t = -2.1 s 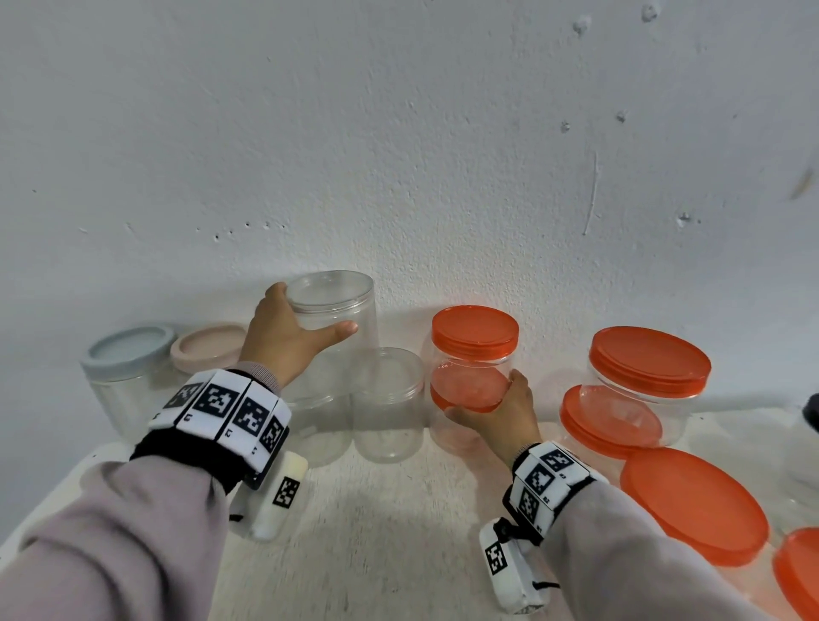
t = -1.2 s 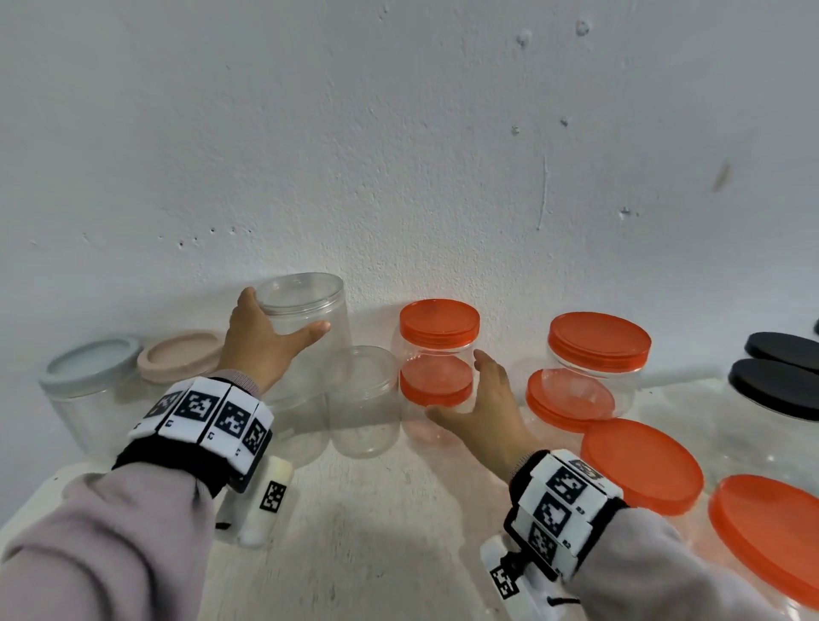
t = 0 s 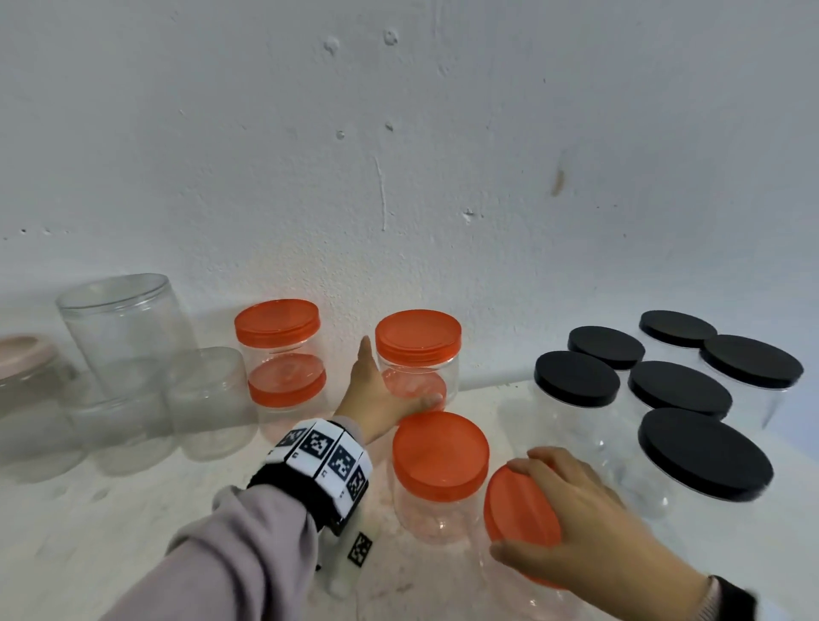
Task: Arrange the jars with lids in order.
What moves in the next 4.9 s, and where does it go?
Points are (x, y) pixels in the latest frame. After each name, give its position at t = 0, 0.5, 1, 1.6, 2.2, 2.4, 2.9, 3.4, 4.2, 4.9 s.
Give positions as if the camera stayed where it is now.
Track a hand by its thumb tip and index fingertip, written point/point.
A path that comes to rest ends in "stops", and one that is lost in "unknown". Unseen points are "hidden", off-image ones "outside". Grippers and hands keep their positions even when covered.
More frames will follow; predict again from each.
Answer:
clear jar with orange lid: (418, 360) (406, 358) (411, 351) (420, 354) (397, 346) (379, 342) (368, 335) (359, 336) stops
clear jar with orange lid: (417, 403) (408, 405) (413, 401) (422, 411) (398, 400) (383, 394) (372, 386) (364, 387) stops
clear jar with orange lid: (439, 478) (439, 478) (439, 478) (439, 478) (439, 478) (439, 478) (439, 478) (439, 478) (433, 513) (433, 511)
clear jar with orange lid: (526, 540) (529, 530) (529, 523) (529, 520) (527, 513) (527, 512) (528, 512) (530, 512) (468, 442) (431, 432)
left hand: (442, 398)/(371, 336) (424, 405)/(379, 355) (423, 398)/(375, 355) (428, 420)/(382, 362) (413, 407)/(366, 355) (405, 395)/(345, 359) (390, 388)/(330, 370) (366, 390)/(322, 367) (436, 523)/(409, 399) (450, 514)/(418, 418)
right hand: (483, 543)/(496, 447) (478, 535)/(498, 443) (479, 534)/(499, 440) (480, 537)/(495, 440) (479, 537)/(496, 435) (480, 536)/(497, 433) (481, 540)/(497, 433) (485, 544)/(497, 433) (426, 464)/(440, 366) (388, 433)/(423, 358)

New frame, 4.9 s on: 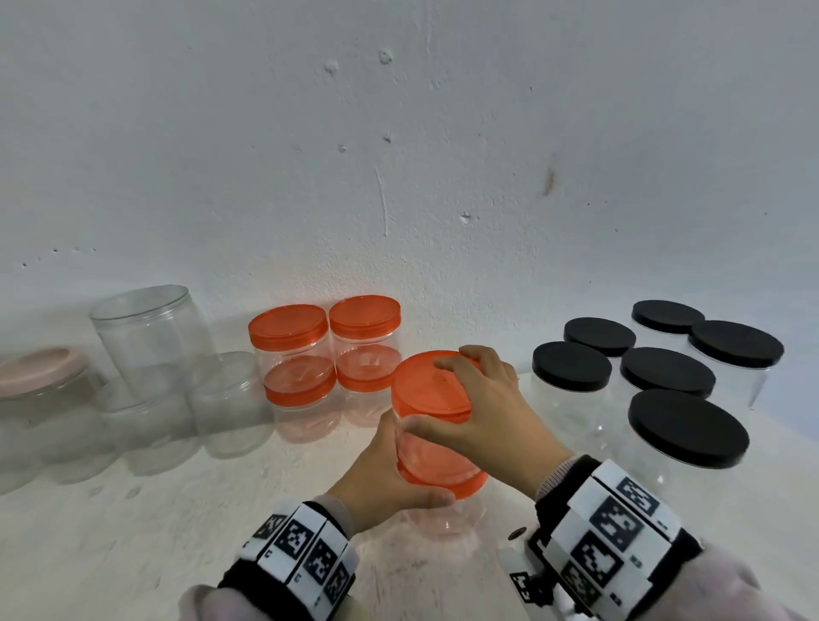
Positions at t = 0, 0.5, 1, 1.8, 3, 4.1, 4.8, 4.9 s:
clear jar with orange lid: (443, 492) (452, 463) (473, 397) (455, 367) (448, 369) stops
clear jar with orange lid: (438, 416) (443, 398) (448, 350) (432, 324) stops
tall clear jar with black lid: (566, 406) (566, 406) (566, 406) (566, 406) (549, 408) (431, 407) stops
tall clear jar with black lid: (668, 476) (668, 476) (686, 469) (699, 444) (707, 466) (498, 337) stops
left hand: (458, 494)/(425, 408) (469, 471)/(420, 388) (484, 403)/(421, 355) (464, 367)/(404, 355) (573, 389)/(523, 327) (457, 392)/(420, 350) (452, 393)/(410, 348) (451, 394)/(409, 347)
right hand: (398, 421)/(428, 353) (590, 412)/(595, 358) (674, 469)/(620, 404) (684, 402)/(639, 436) (678, 482)/(614, 395) (477, 331)/(496, 297) (488, 340)/(493, 301) (486, 339)/(494, 299)

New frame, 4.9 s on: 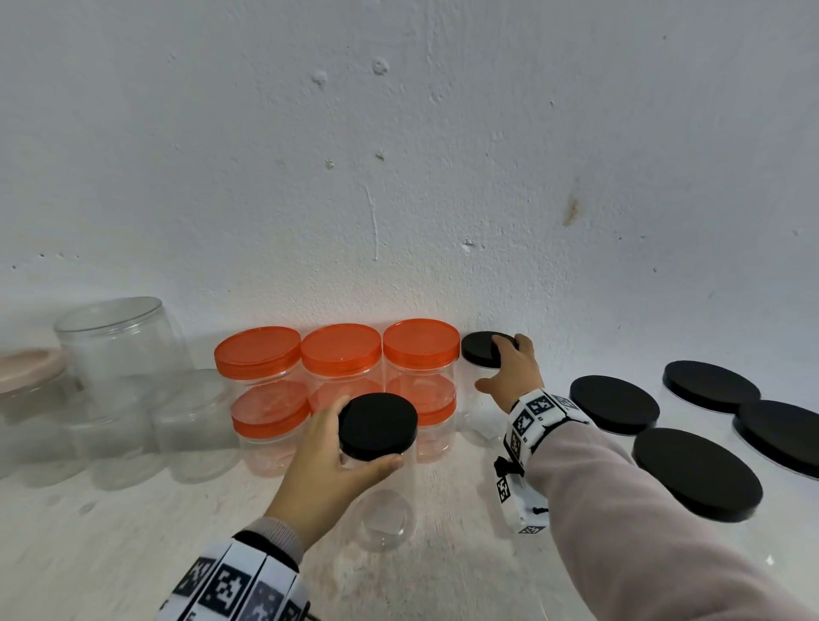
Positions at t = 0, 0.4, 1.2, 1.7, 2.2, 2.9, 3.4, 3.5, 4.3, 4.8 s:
tall clear jar with black lid: (682, 503) (682, 503) (635, 531) (499, 434) (507, 427) (507, 427) (507, 427) (507, 427) (571, 425) (577, 427)
tall clear jar with black lid: (607, 423) (607, 423) (607, 423) (607, 423) (607, 423) (553, 384) (547, 383) (546, 380) (540, 361) (540, 361)
left hand: (405, 460)/(369, 394) (403, 464)/(368, 397) (420, 446)/(363, 387) (421, 444)/(370, 389) (420, 445)/(371, 388) (416, 442)/(368, 389) stops
right hand: (480, 385)/(496, 338) (465, 378)/(490, 325) (620, 510)/(631, 416) (484, 416)/(502, 375) (559, 404)/(579, 360) (543, 370)/(551, 334) (539, 365)/(546, 333) (549, 361)/(554, 320) (560, 402)/(582, 360) (668, 398)/(687, 350)

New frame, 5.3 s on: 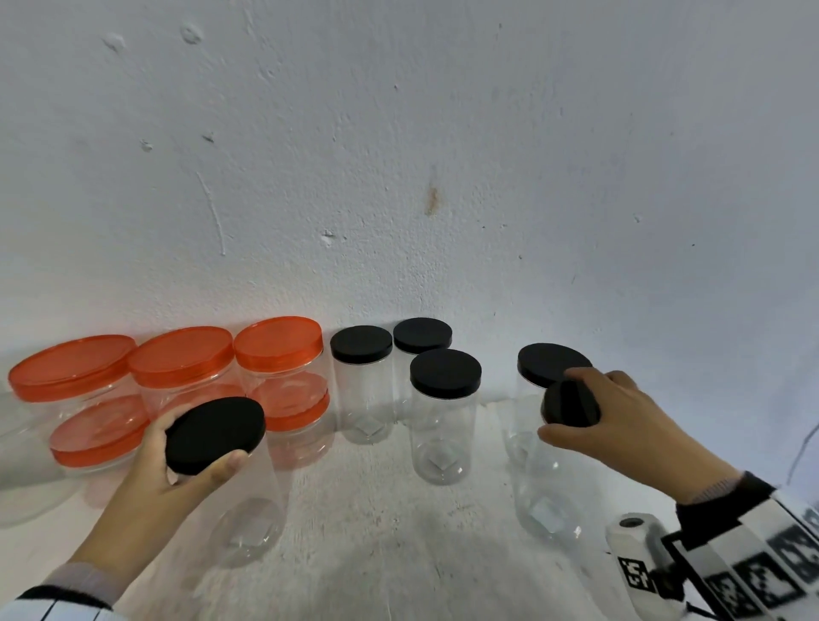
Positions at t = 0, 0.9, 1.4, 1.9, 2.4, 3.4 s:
tall clear jar with black lid: (232, 481) (240, 480) (300, 452) (366, 427) (379, 417) (383, 419)
tall clear jar with black lid: (559, 461) (519, 467) (519, 467) (519, 467) (519, 467) (496, 395)
tall clear jar with black lid: (537, 398) (548, 383) (496, 364) (478, 353) (484, 332) (484, 332)
left hand: (242, 448)/(197, 404) (231, 460)/(193, 404) (312, 429)/(258, 383) (389, 403)/(344, 363) (403, 393)/(365, 360) (406, 388)/(364, 356)
right hand: (539, 432)/(559, 370) (538, 372)/(531, 347) (488, 355)/(484, 315) (466, 345)/(467, 314) (523, 437)/(479, 374) (472, 367)/(473, 320)

